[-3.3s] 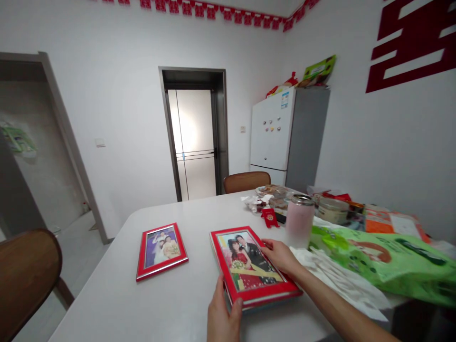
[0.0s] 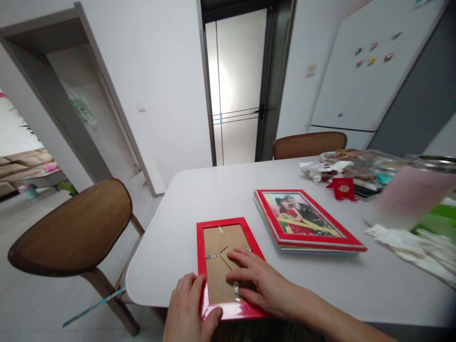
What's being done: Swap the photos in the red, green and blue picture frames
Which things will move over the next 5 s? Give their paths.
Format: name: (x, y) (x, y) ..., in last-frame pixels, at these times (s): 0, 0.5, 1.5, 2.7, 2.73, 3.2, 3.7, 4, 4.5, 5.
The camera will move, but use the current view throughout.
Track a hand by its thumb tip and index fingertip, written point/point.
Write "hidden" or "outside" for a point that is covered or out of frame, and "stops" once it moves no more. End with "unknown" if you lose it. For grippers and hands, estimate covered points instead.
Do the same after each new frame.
brown frame backing board: (228, 261) (228, 262) (234, 264) (207, 258) (202, 258) (166, 278) (145, 286) stops
purple wedding photo with cream backing sheet: hidden hidden hidden hidden hidden (234, 261) (232, 255) (199, 253) (197, 267) (197, 267)
left hand: (215, 306)/(208, 278) (236, 328)/(227, 301) (241, 331)/(230, 306) (195, 260)/(186, 246) (191, 260)/(181, 247) (152, 278)/(147, 267) (259, 299)/(251, 259) (189, 272)/(184, 250) (175, 296)/(173, 277) (183, 301)/(183, 279)
right hand: (245, 293)/(228, 283) (224, 270)/(217, 270) (240, 247)/(231, 241) (237, 264)/(227, 245) (238, 260)/(229, 243) (258, 256)/(251, 236) (249, 247)/(252, 222) (258, 251)/(254, 232) (259, 255)/(254, 245) (253, 262)/(247, 247)

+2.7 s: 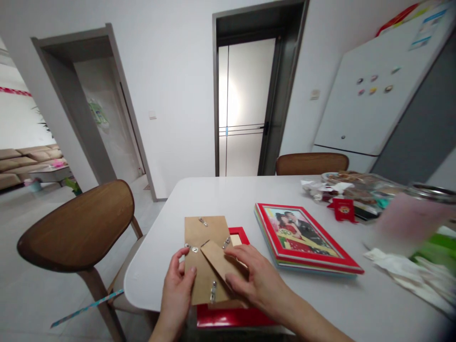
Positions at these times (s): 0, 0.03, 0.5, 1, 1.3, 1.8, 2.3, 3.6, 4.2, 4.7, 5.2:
brown frame backing board: (210, 259) (206, 259) (167, 278) (155, 277) (155, 277) (155, 277) (155, 277) (155, 277) (155, 277) (166, 276) (185, 265)
purple wedding photo with cream backing sheet: hidden hidden (233, 272) (231, 264) (199, 259) (195, 273) (196, 273) (236, 269) (232, 266) stops
left hand: (196, 264)/(188, 251) (191, 264)/(182, 251) (151, 279)/(147, 268) (255, 309)/(250, 269) (189, 275)/(186, 254) (173, 300)/(171, 280) (180, 305)/(182, 283) (213, 302)/(214, 276) (222, 313)/(227, 292) (158, 312)/(166, 285) (186, 296)/(197, 279)
right hand: (235, 272)/(227, 253) (237, 269)/(230, 251) (257, 268)/(251, 247) (248, 256)/(253, 233) (257, 263)/(254, 244) (257, 268)/(253, 257) (252, 274)/(246, 258) (250, 253)/(236, 239) (244, 250)/(237, 239) (218, 273)/(212, 262) (201, 289)/(199, 261)

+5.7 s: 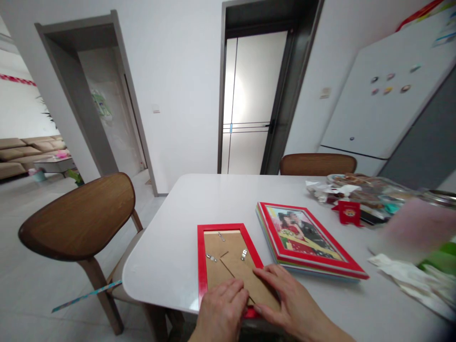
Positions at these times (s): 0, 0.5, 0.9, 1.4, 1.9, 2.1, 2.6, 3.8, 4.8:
red picture frame for purple wedding photo: (230, 266) (230, 263) (229, 261) (225, 264) (225, 263) (224, 264) (223, 265) (237, 238) (299, 227)
brown frame backing board: (230, 265) (226, 261) (226, 261) (226, 261) (226, 261) (226, 261) (226, 261) (208, 226) hidden
purple wedding photo with cream backing sheet: hidden hidden hidden hidden hidden hidden hidden (239, 232) (298, 226)
left hand: (246, 302)/(252, 294) (233, 313)/(230, 297) (227, 316)/(224, 289) (223, 319)/(220, 294) (224, 315)/(219, 295) (224, 317)/(220, 294) (226, 314)/(220, 293) (250, 274)/(225, 246) (281, 261)/(269, 236)
right hand: (260, 304)/(252, 273) (250, 279)/(243, 268) (241, 255)/(240, 258) (241, 283)/(230, 277) (233, 303)/(225, 300) (221, 269)/(212, 263) (211, 254)/(206, 255) (249, 243)/(244, 232) (326, 240)/(315, 236)

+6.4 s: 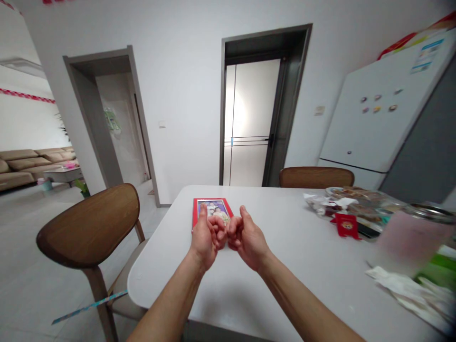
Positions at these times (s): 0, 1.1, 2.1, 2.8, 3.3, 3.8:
red picture frame for purple wedding photo: (212, 213) (221, 235) (233, 298) stops
purple wedding photo with cream backing sheet: (213, 211) (221, 233) hidden hidden hidden hidden
left hand: (207, 203)/(222, 225) (208, 242)/(209, 240) outside/(246, 314) (204, 291)/(203, 267) (203, 288)/(203, 266) (203, 287)/(204, 267)
right hand: (240, 206)/(234, 230) (222, 265)/(219, 252) (255, 282)/(247, 263) (245, 273)/(238, 268) (222, 260)/(217, 255) (209, 276)/(207, 277)

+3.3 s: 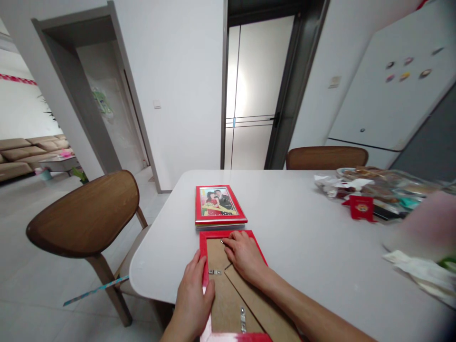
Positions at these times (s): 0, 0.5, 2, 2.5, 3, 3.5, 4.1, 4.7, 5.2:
red picture frame for purple wedding photo: (237, 287) (239, 286) (251, 286) (245, 285) (257, 280) (258, 276) (260, 280) stops
brown frame backing board: (235, 285) (235, 285) (214, 278) (174, 281) stops
purple wedding photo with cream backing sheet: hidden hidden (248, 284) (248, 284) (256, 277) (217, 269) (218, 278) (219, 277) (230, 259)
left hand: (208, 278)/(208, 255) (209, 276)/(209, 255) (191, 259)/(194, 262) (159, 264)/(156, 263) (281, 340)/(265, 280) (215, 293)/(206, 260) (190, 303)/(190, 282) (209, 313)/(227, 283) (213, 274)/(217, 262)
right hand: (227, 247)/(223, 243) (215, 265)/(212, 266) (247, 270)/(239, 252) (267, 265)/(259, 244) (275, 255)/(275, 232) (274, 254)/(269, 231) (280, 259)/(275, 244) (280, 263)/(274, 248) (256, 261)/(242, 258)

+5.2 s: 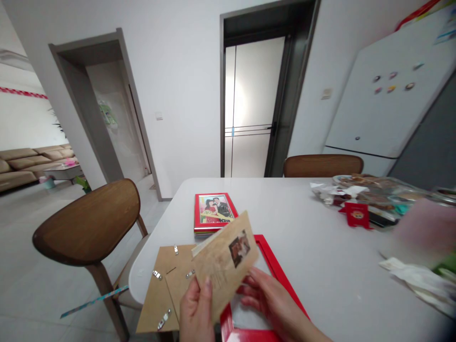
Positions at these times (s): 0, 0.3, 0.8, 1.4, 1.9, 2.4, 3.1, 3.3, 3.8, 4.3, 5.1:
red picture frame for purple wedding photo: (256, 287) (256, 287) (256, 287) (256, 287) (256, 287) (256, 287) (251, 285) (251, 283) (246, 282) (246, 284) (247, 286)
brown frame backing board: (170, 287) (170, 287) (170, 287) (175, 285) (182, 275) (251, 285) (246, 280) stops
purple wedding photo with cream backing sheet: (224, 264) (264, 280) (255, 282) (254, 283) (254, 283) hidden hidden hidden hidden hidden hidden
left hand: (209, 279)/(214, 268) (230, 293)/(225, 271) (241, 334)/(244, 301) (159, 323)/(175, 288) (175, 308)/(177, 283) (248, 334)/(249, 301) outside/(247, 301) outside/(247, 299) outside/(240, 301) outside/(240, 303) outside/(242, 305)
right hand: (251, 268)/(239, 265) (272, 255)/(262, 243) (262, 254)/(253, 250) (219, 287)/(214, 269) (198, 318)/(189, 276) (288, 321)/(268, 297) (266, 275)/(259, 264) (267, 276)/(262, 270) (266, 333)/(247, 313) (254, 320)/(237, 292) (236, 282)/(224, 280)

